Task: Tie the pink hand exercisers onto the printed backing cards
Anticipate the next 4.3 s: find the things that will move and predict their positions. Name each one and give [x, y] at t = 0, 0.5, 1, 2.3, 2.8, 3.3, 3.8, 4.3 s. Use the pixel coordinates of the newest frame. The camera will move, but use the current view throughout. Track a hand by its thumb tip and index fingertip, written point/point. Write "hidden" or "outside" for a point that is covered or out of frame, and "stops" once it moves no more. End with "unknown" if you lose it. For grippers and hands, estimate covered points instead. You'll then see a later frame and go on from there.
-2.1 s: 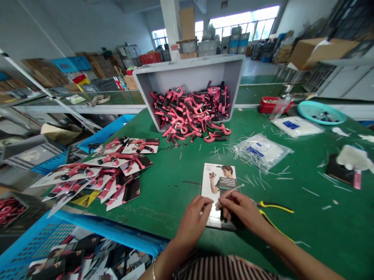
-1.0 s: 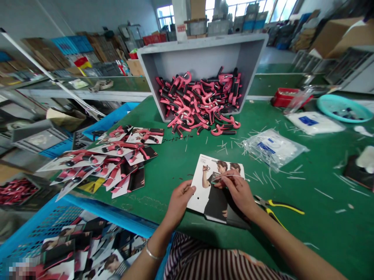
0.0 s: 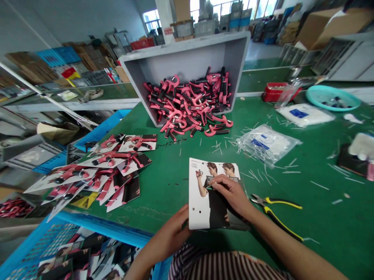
printed backing card: [209, 194] [210, 194] [207, 194] [224, 199] [217, 192] [206, 202] [218, 211] [220, 212]
white zip tie: [216, 184] [216, 184] [212, 188] [223, 205] [211, 202] hidden hidden hidden
white zip tie: hidden hidden hidden hidden [268, 156] [257, 171] [246, 169] [226, 201]
left hand: [197, 224]/[207, 209] [196, 205]/[203, 202] [201, 199]/[201, 202] [218, 192]/[216, 184] [200, 198]/[196, 188] [185, 198]/[184, 190] [192, 198]/[194, 192] [199, 197]/[202, 188]
right hand: [215, 184]/[210, 184] [216, 185]/[211, 185] [212, 190]/[208, 190] [256, 150]/[255, 150] [266, 152]/[265, 155] [259, 163]/[254, 160] [240, 172]/[238, 174] [218, 195]/[211, 193]

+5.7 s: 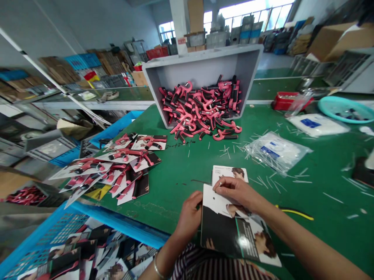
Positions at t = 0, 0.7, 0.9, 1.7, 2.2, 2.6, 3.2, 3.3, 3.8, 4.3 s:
printed backing card: [237, 224] [233, 227] [232, 228] [229, 195] [229, 198] stops
pink and black hand exerciser: hidden hidden hidden [226, 132] [225, 135] [243, 159] [236, 200] stops
white zip tie: [222, 185] [222, 192] [219, 200] [226, 209] [239, 215] [239, 215] hidden hidden hidden hidden
left hand: [207, 201]/[214, 201] [213, 209]/[218, 213] [211, 205]/[211, 196] [212, 203]/[209, 201] [211, 206]/[207, 197] [213, 179]/[212, 160] [219, 188]/[222, 183] [224, 184]/[228, 180] [234, 192]/[237, 193] [232, 191]/[235, 191]
right hand: [216, 190]/[216, 192] [219, 195]/[217, 198] [218, 205]/[217, 199] [242, 152]/[235, 152] [229, 139]/[226, 137] [254, 161]/[246, 165] [247, 204]/[243, 202] [240, 206]/[236, 206] [235, 195]/[234, 197] [235, 197]/[232, 201]

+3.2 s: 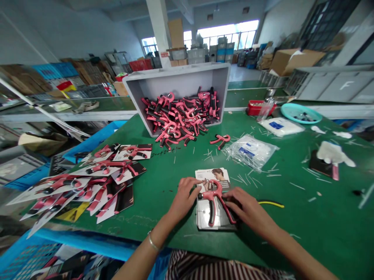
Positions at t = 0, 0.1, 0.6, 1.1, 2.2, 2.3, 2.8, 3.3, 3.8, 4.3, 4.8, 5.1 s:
left hand: [202, 189]/[205, 184] [206, 185]/[210, 180] [216, 191]/[219, 191] [214, 190]/[217, 190] [214, 190]/[217, 190] [214, 191]/[217, 192] [211, 185]/[212, 189] [212, 220]/[202, 202] [203, 215]/[202, 216] [199, 214]/[204, 215] [204, 211]/[207, 212] [205, 211]/[207, 211]
right hand: [227, 200]/[224, 200] [221, 203]/[218, 204] [217, 194]/[216, 196] [217, 196]/[215, 200] [216, 197]/[215, 200] [216, 196]/[215, 201] [217, 192]/[217, 190] [218, 201]/[216, 203] [209, 210]/[206, 209] [220, 214]/[216, 210] [216, 212]/[213, 215] [210, 210]/[211, 211]

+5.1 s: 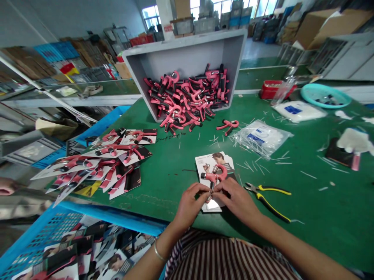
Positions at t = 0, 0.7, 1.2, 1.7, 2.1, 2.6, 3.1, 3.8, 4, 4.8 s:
printed backing card: [215, 182] [215, 182] [215, 182] [215, 182] [215, 182] [217, 180] [209, 181] [209, 178] [210, 178] [203, 161]
pink and black hand exerciser: [217, 180] [217, 180] [217, 180] [217, 180] [215, 180] [215, 177] [207, 179] [209, 179] [211, 180] [202, 159]
yellow and black cutting pliers: [265, 194] [265, 194] [265, 194] [265, 194] [265, 194] [265, 194] [263, 192] [238, 201] [238, 196] [217, 215]
left hand: [209, 194]/[212, 194] [209, 194]/[211, 193] [210, 193]/[212, 194] [208, 194]/[209, 198] [210, 196]/[210, 200] [200, 192]/[201, 188] [201, 183]/[204, 185] [204, 188]/[203, 180] [206, 188]/[204, 180] [193, 171]/[196, 165]
right hand: [215, 193]/[215, 194] [216, 193]/[214, 194] [215, 193]/[214, 194] [211, 194]/[212, 195] [210, 196]/[213, 198] [215, 193]/[214, 200] [270, 199]/[268, 192] [244, 207]/[234, 209] [243, 202]/[234, 205] [222, 221]/[201, 215]

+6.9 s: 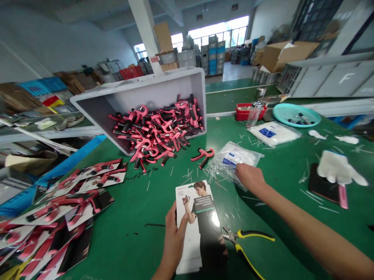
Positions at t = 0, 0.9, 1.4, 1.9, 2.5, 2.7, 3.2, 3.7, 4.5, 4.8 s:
printed backing card: [199, 222] outside outside outside outside [132, 267] [141, 263] [139, 265] [148, 256] [145, 263]
white zip tie: hidden [219, 256] [181, 257] [193, 227] [176, 225] [179, 233] [170, 234] [165, 235] [158, 245] [164, 251]
left hand: [186, 213]/[178, 200] [165, 239]/[162, 220] [155, 277]/[161, 278] [155, 252]/[155, 236] [135, 235]/[149, 228] [156, 239]/[158, 238] [145, 268]/[154, 257] [147, 266]/[157, 255] [157, 249]/[157, 249] [135, 252]/[146, 241]
right hand: [237, 170]/[239, 171] [211, 243]/[213, 247] [171, 271]/[175, 263] [184, 236]/[184, 237] [171, 229]/[171, 227] [167, 237]/[167, 236] [167, 236]/[162, 238] [165, 236]/[163, 236] [163, 249]/[155, 247] [157, 247]/[158, 249]

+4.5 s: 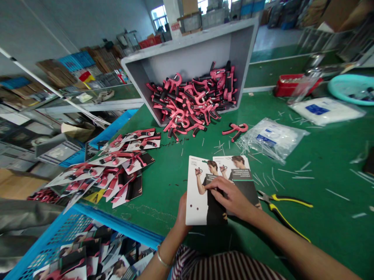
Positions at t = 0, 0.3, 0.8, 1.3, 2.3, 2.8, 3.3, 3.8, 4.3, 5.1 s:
printed backing card: [206, 191] [206, 194] [218, 195] [222, 190] [224, 188] [225, 192] [225, 192] [225, 192] [221, 189] [228, 209]
white zip tie: [209, 189] [214, 194] [221, 203] [220, 198] hidden hidden hidden hidden hidden hidden
white zip tie: hidden hidden hidden hidden [262, 143] [238, 163] [220, 178] [236, 167] [239, 168] [227, 174]
left hand: [202, 195]/[201, 195] [191, 190]/[194, 188] [214, 193]/[211, 182] [214, 189]/[213, 181] [202, 187]/[199, 181] [246, 177]/[246, 174] [218, 174]/[217, 177] [197, 170]/[195, 166] [205, 183]/[206, 178] [211, 183]/[214, 178]
right hand: [213, 192]/[206, 190] [207, 191]/[208, 193] [258, 158]/[255, 160] [252, 140]/[252, 140] [267, 138]/[265, 142] [243, 153]/[239, 157] [228, 180]/[225, 178] [234, 168]/[231, 171] [236, 169]/[234, 171] [221, 179]/[219, 181]

